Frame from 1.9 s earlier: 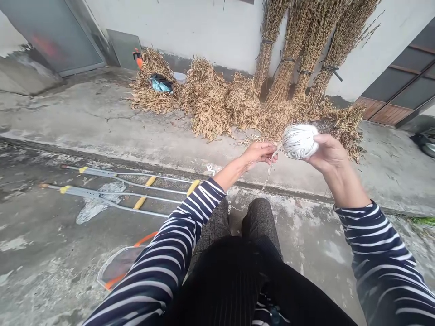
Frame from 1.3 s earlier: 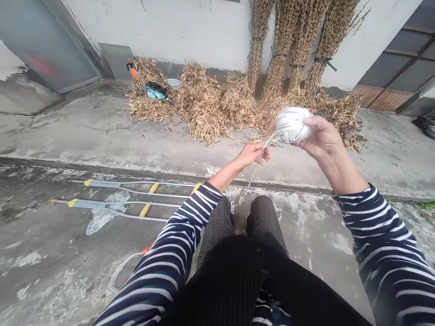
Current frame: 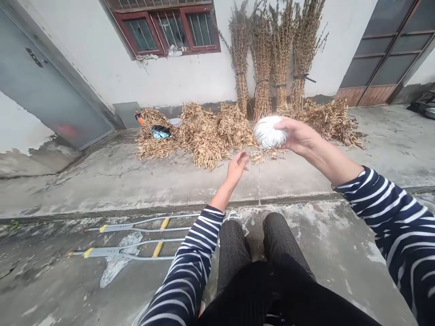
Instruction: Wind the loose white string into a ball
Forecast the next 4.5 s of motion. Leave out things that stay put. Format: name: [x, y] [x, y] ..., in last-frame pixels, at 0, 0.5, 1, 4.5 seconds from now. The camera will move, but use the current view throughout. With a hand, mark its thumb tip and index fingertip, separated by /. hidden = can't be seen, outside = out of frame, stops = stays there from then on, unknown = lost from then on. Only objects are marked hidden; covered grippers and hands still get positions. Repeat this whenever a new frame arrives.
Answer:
ball of white string: [271, 132] [277, 129] [273, 137] [312, 76]
left hand: [248, 159]/[247, 153] [263, 167]/[264, 170] [263, 186]/[261, 192] [246, 164]/[245, 164]
right hand: [271, 127]/[265, 122] [277, 127]/[276, 121] [267, 148]/[272, 127] [305, 96]/[307, 60]

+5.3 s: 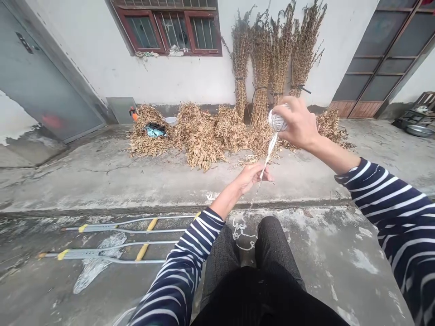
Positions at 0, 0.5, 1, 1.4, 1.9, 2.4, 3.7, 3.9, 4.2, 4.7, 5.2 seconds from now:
ball of white string: [278, 119] [277, 124] [263, 128] [263, 129] [268, 124] [271, 139] [254, 195] [258, 193] [267, 188] [270, 187] [271, 183]
left hand: [267, 166]/[267, 174] [263, 176]/[260, 168] [261, 155]/[264, 157] [262, 165]/[263, 167] [267, 176]/[264, 173] [256, 180]/[256, 186] [244, 181]/[245, 179] [251, 186]/[254, 185] [250, 190]/[247, 197] [252, 206]/[249, 211] [255, 200]/[253, 188]
right hand: [276, 129]/[271, 113] [269, 135]/[269, 120] [262, 132]/[256, 125] [260, 135]/[256, 127] [264, 129]/[261, 121] [271, 146]/[265, 138] [260, 196]/[250, 182] [263, 192]/[252, 182] [273, 186]/[260, 177] [278, 188]/[261, 175] [280, 185]/[272, 167]

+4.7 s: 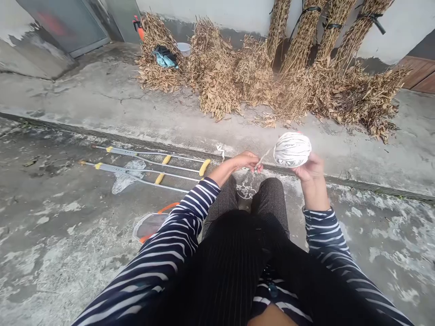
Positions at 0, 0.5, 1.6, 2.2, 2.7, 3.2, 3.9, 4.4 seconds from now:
ball of white string: [292, 149] [295, 145] [307, 144] [285, 154] [288, 138] [273, 132] [289, 124] [276, 135]
left hand: [263, 165]/[258, 169] [268, 160]/[269, 148] [243, 143]/[245, 140] [273, 153]/[271, 157] [262, 166]/[261, 173] [268, 145]/[267, 132] [271, 162]/[268, 165] [263, 159]/[262, 162]
right hand: [304, 152]/[285, 134] [308, 150]/[302, 127] [320, 149]/[314, 132] [297, 157]/[288, 141] [292, 143]/[295, 124] [275, 137]/[283, 117] [281, 131]/[293, 111] [265, 146]/[275, 126]

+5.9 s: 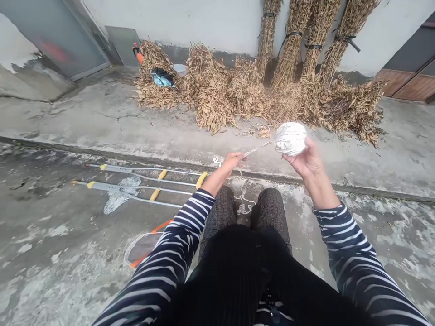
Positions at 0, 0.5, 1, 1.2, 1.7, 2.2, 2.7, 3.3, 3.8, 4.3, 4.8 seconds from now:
ball of white string: [290, 139] [292, 147] [298, 160] [290, 172] [281, 180] [281, 178] [284, 178] [291, 175] [283, 180] [288, 173] [282, 185]
left hand: [247, 157]/[248, 158] [271, 156]/[273, 149] [264, 146]/[265, 151] [259, 144]/[258, 149] [254, 153]/[248, 157] [263, 167]/[267, 163] [260, 169]/[262, 168] [254, 169]/[258, 169] [254, 163]/[249, 167] [257, 177]/[256, 180] [250, 149]/[241, 156]
right hand: [300, 140]/[290, 133] [303, 148]/[285, 133] [306, 164]/[296, 142] [302, 178]/[286, 143] [292, 191]/[274, 161] [293, 189]/[280, 166] [296, 190]/[284, 165] [304, 180]/[291, 158] [296, 190]/[284, 166] [299, 178]/[288, 158] [295, 192]/[277, 164]

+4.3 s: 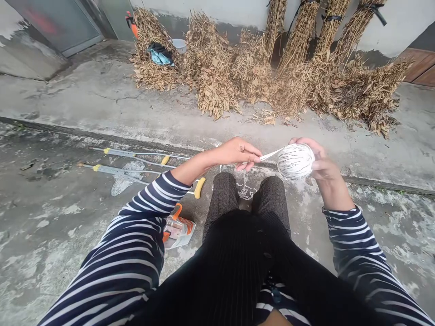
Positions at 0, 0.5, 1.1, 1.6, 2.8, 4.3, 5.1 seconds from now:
ball of white string: [296, 161] [289, 173] [284, 178] [287, 161] [274, 131] [283, 120] [299, 150]
left hand: [263, 164]/[261, 167] [257, 134]/[247, 142] [256, 155]/[247, 156] [275, 153]/[281, 150] [272, 142]/[270, 129] [272, 118]/[268, 116] [267, 128]/[272, 128]
right hand: [308, 167]/[297, 145] [302, 181]/[285, 151] [295, 185]/[280, 162] [297, 163]/[284, 145] [279, 128]/[277, 119] [291, 108]/[277, 100] [316, 151]/[301, 130]

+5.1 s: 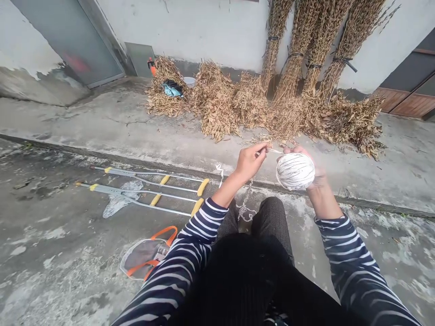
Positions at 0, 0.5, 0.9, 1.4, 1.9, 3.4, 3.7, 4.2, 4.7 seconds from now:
ball of white string: [295, 171] [301, 177] [292, 190] [284, 193] [290, 188] [289, 194] [300, 182] [292, 188] [279, 193]
left hand: [266, 152]/[270, 152] [266, 166]/[267, 169] [261, 159]/[259, 158] [256, 155]/[254, 154] [257, 182]/[257, 182] [243, 176]/[243, 175] [245, 188]/[244, 185] [250, 158]/[247, 163] [257, 159]/[254, 163]
right hand: [309, 172]/[295, 153] [315, 184]/[303, 158] [306, 200]/[286, 168] [293, 203]/[280, 179] [303, 194]/[289, 173] [290, 202]/[278, 190] [296, 190]/[289, 177] [293, 195]/[282, 184] [281, 201]/[268, 187]

